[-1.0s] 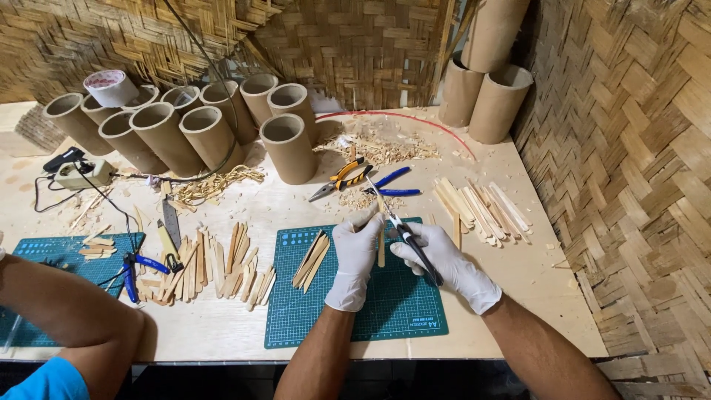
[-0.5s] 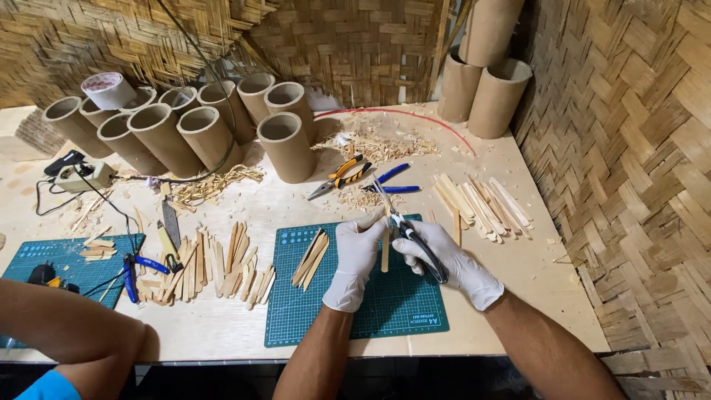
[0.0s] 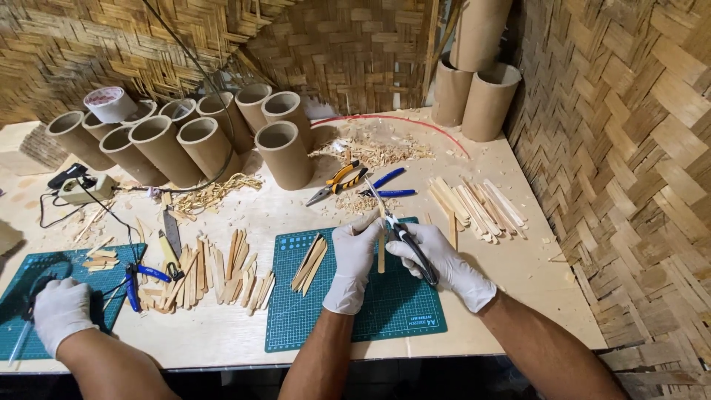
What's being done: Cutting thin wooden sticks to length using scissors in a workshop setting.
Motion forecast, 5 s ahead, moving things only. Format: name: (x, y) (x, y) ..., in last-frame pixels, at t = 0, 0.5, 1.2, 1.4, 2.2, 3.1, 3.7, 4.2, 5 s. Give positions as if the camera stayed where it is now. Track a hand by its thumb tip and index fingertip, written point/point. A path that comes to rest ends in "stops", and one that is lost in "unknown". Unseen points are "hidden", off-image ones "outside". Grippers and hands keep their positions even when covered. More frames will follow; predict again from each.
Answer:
black and white scissors: (397, 229) (399, 230) (449, 192) (434, 200) (392, 232) (390, 236) (392, 233) (390, 231) (430, 198)
thin wooden stick: (381, 239) (379, 237) (353, 222) (395, 219) (365, 231) (370, 239) (379, 247) (377, 247) (328, 230)
left hand: (385, 220)/(387, 218) (383, 218)/(377, 207) (370, 212)/(361, 205) (392, 223)/(383, 214) (368, 207)/(368, 208) (367, 212)/(368, 221) (383, 217)/(380, 228) (377, 217)/(377, 227) (354, 228)/(352, 230)
right hand: (386, 246)/(388, 243) (384, 243)/(389, 239) (418, 211)/(431, 187) (414, 217)/(426, 187) (383, 252)/(381, 238) (380, 256)/(379, 243) (382, 252)/(384, 248) (379, 253)/(384, 248) (415, 209)/(424, 208)

